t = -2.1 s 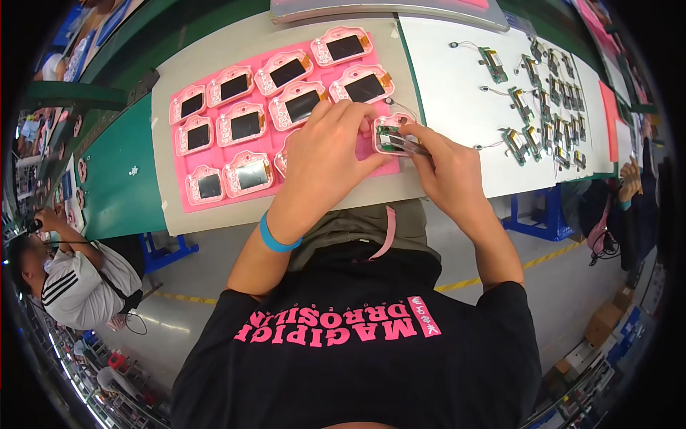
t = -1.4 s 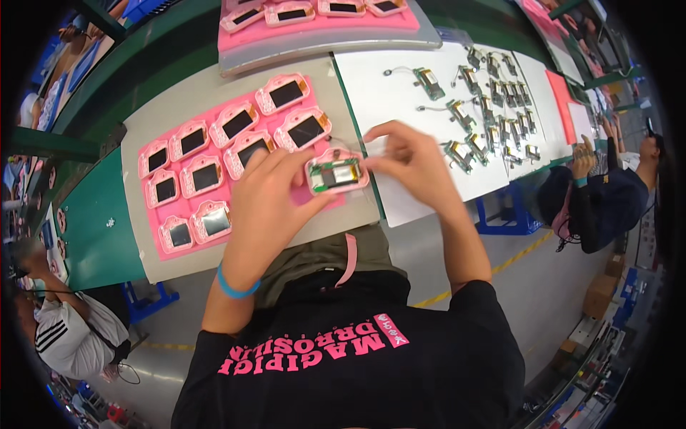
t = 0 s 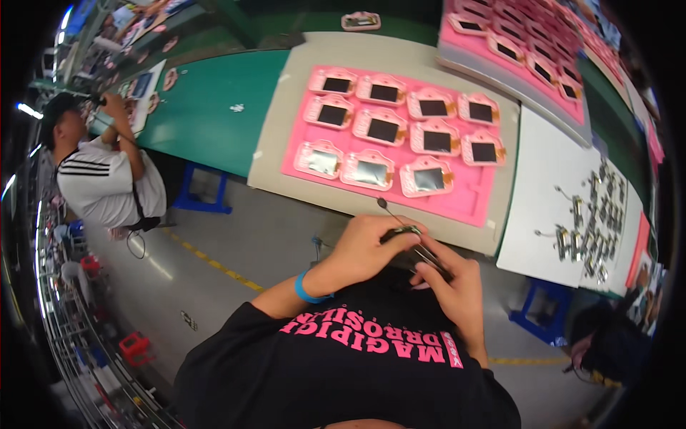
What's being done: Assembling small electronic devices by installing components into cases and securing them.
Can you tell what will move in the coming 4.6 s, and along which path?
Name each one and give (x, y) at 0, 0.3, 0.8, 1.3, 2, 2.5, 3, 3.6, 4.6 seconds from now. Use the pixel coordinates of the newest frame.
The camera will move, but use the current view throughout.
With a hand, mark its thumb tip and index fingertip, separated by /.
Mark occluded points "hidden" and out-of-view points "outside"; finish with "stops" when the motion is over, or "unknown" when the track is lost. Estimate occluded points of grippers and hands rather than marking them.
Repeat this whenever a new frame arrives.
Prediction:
metal tweezers: (431, 261) (479, 229) (466, 216) (464, 214) (466, 211) (456, 216) (442, 215) (438, 203) (437, 207)
green circuit board with battery: (400, 234) (395, 185) (427, 174) (427, 180) (428, 181) (437, 160) (428, 159) (422, 168) (417, 184)
left hand: (412, 235)/(421, 232) (407, 194)/(408, 200) (434, 181)/(434, 192) (428, 177)/(432, 191) (424, 180)/(430, 194) (444, 172)/(430, 165) (435, 174)/(431, 162) (425, 184)/(424, 172) (421, 197)/(432, 185)
right hand: (421, 269)/(417, 241) (473, 241)/(463, 225) (470, 232)/(453, 220) (468, 227)/(452, 215) (467, 226)/(452, 216) (461, 224)/(447, 222) (445, 211)/(432, 214) (443, 216)/(433, 221) (440, 227)/(443, 223)

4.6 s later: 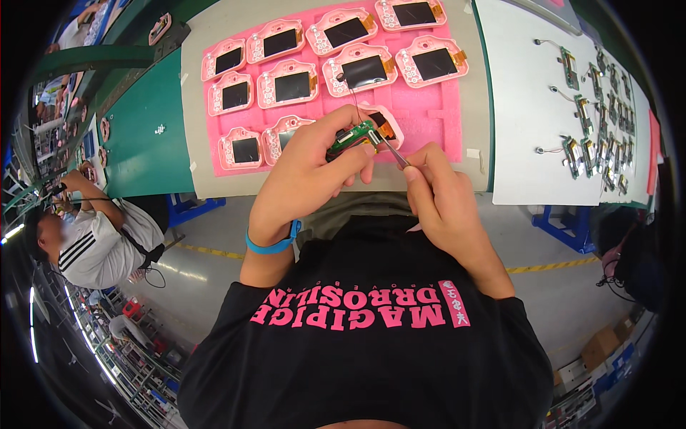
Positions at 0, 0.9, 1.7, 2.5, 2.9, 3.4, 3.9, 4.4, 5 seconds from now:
metal tweezers: (394, 153) (394, 163) (415, 148) (415, 124) (463, 128) (507, 139) (536, 158) (550, 148) (518, 137)
pink case with screen: (379, 128) (379, 128) (379, 128) (398, 132) (380, 140) outside stops
pink case with screen: (286, 139) (286, 139) (286, 139) (286, 139) (286, 139) (286, 139) (296, 137) (329, 133) (329, 133)
green circuit board with battery: (353, 139) (356, 141) (383, 140) (401, 127) (381, 138) outside stops
green circuit board with battery: (569, 157) (569, 157) (569, 157) (569, 157) (569, 157) (569, 157) (569, 157) (567, 150) (484, 140)
left hand: (365, 153)/(378, 129) (375, 150)/(382, 140) (377, 127)/(397, 110) (381, 152)/(389, 99) (354, 167)/(345, 110) outside (311, 157)/(315, 138) (331, 168)/(331, 162) (414, 235)/(422, 198)
right hand: (405, 177)/(408, 171) (406, 187)/(407, 182) (410, 167)/(407, 141) (413, 150)/(422, 139) (433, 146)/(445, 140) (493, 148)/(496, 140) (518, 177)/(528, 159) (542, 156)/(547, 138) (504, 138)/(511, 132)

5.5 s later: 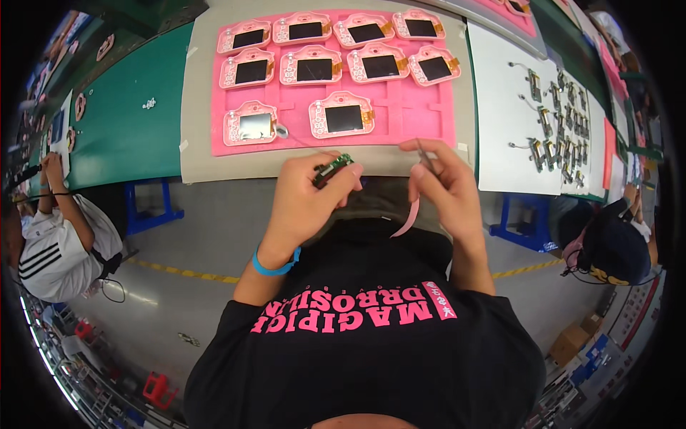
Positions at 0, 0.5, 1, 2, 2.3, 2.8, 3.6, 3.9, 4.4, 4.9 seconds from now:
metal tweezers: (426, 159) (402, 149) (371, 153) (361, 151) (362, 152) (362, 152) (379, 146) (371, 135) (380, 143) (384, 115)
pink case with screen: (342, 116) (342, 116) (342, 116) (342, 116) (342, 116) (342, 116) (342, 116) (342, 116) (368, 127) (369, 126)
green circuit board with battery: (332, 169) (348, 111) (349, 91) (339, 126) (339, 126) (339, 127) (372, 136) (361, 128) (366, 131) (368, 127)
left hand: (356, 174)/(357, 185) (360, 126)/(347, 133) (360, 115)/(351, 101) (339, 138)/(342, 135) (344, 140)/(345, 138) (347, 142)/(349, 140) (376, 125)/(376, 106) (338, 135)/(348, 90) (344, 153)/(355, 93) (345, 153)/(353, 100)
right hand: (409, 179)/(399, 157) (407, 159)/(391, 152) (373, 159)/(366, 164) (368, 169)/(373, 171) (373, 168)/(378, 172) (372, 171)/(379, 175) (380, 157)/(379, 129) (373, 146)/(373, 123) (382, 149)/(385, 128) (378, 142)/(390, 123)

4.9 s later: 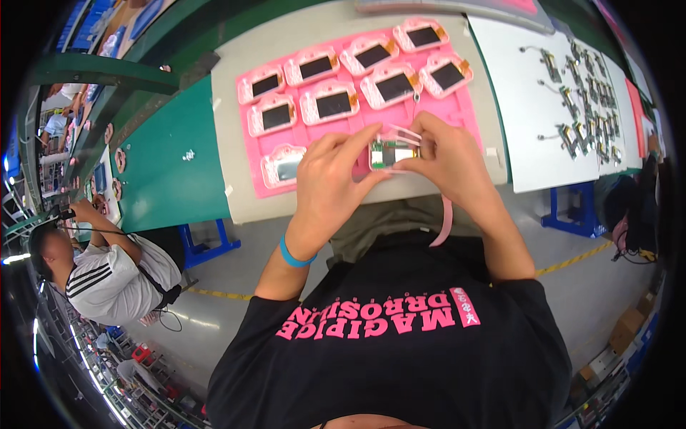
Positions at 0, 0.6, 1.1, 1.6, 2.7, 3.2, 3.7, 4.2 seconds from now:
metal tweezers: (408, 135) (468, 136) hidden hidden (449, 169) (382, 186) (448, 167) (417, 184)
pink case with screen: (394, 151) outside stops
pink case with screen: (283, 167) (283, 167) (286, 161) (336, 161) (380, 151) (380, 150) (395, 152) (395, 152)
green circuit board with battery: (393, 153) outside stops
green circuit board with battery: (567, 139) (567, 139) (559, 146) (527, 159) (345, 143) (326, 162) (345, 158) (376, 135)
left hand: (379, 178)/(375, 128) (270, 33)/(254, 8) (291, 190)/(290, 176) (342, 182)/(342, 176) (348, 143)/(362, 150) (360, 184)/(338, 151) (368, 168)/(351, 155) (391, 148)/(382, 136)
right hand: (408, 163)/(416, 143) (461, 140)/(463, 137) (542, 163)/(556, 147) (525, 168)/(529, 158) (449, 190)/(428, 171) (388, 194)/(373, 160) (446, 174)/(427, 160) (420, 186)/(406, 194)

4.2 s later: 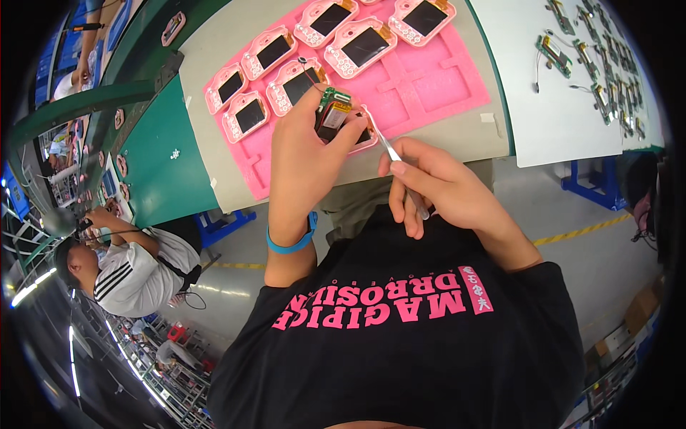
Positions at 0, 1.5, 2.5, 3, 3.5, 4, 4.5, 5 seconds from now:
metal tweezers: (396, 161) (376, 161) (372, 162) (372, 161) (373, 162) (387, 164) (384, 142) (388, 142)
green circuit board with battery: (333, 114) (322, 138) (327, 162) (327, 162) (329, 160) (348, 168) (339, 135) (355, 145)
left hand: (362, 122)/(350, 109) (351, 140)/(346, 125) (343, 164)/(349, 151) (347, 164)/(352, 153) (352, 160)/(356, 152) (344, 128)/(369, 110) (329, 142)/(338, 104) (338, 165)/(333, 113)
right hand: (398, 164)/(383, 173) (393, 174)/(382, 185) (388, 177)/(376, 184) (390, 176)/(379, 177) (391, 179)/(379, 180) (409, 167)/(394, 154) (380, 157)/(374, 131) (386, 153)/(378, 128)

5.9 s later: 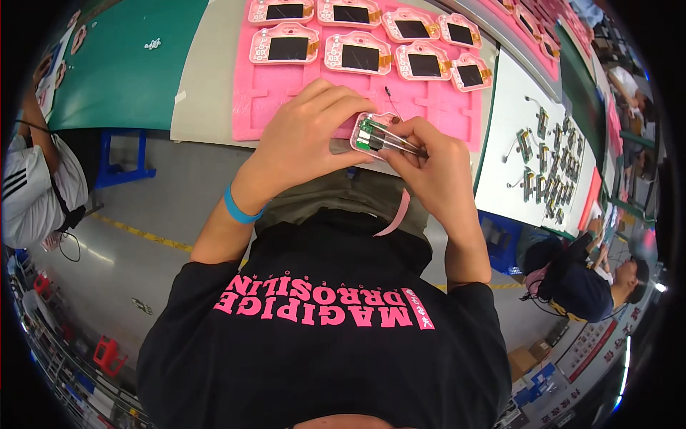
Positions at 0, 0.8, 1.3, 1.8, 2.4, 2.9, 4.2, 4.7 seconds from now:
metal tweezers: (394, 139) hidden hidden (424, 71) (526, 149) (520, 128) (460, 170) (443, 156)
pink case with screen: (379, 135) outside outside outside stops
pink case with screen: (422, 63) (422, 63) (422, 63) (422, 63) (427, 59) (414, 110) (403, 108) (403, 108)
green circuit board with battery: (377, 135) outside outside outside stops
green circuit board with battery: (525, 145) (525, 145) (525, 145) (525, 145) (525, 142) (509, 138) (377, 106) (410, 99)
left hand: (367, 155)/(373, 111) (317, 322)/(406, 203) outside outside (425, 82)/(432, 69) (413, 135)/(417, 130) (404, 109)/(405, 125) (422, 107)/(417, 120)
right hand: (393, 158)/(393, 138) (389, 161)/(394, 110) outside (414, 84)/(409, 47) (521, 156)/(519, 154) (509, 138)/(515, 137) (441, 181)/(437, 142) (448, 166)/(428, 157)

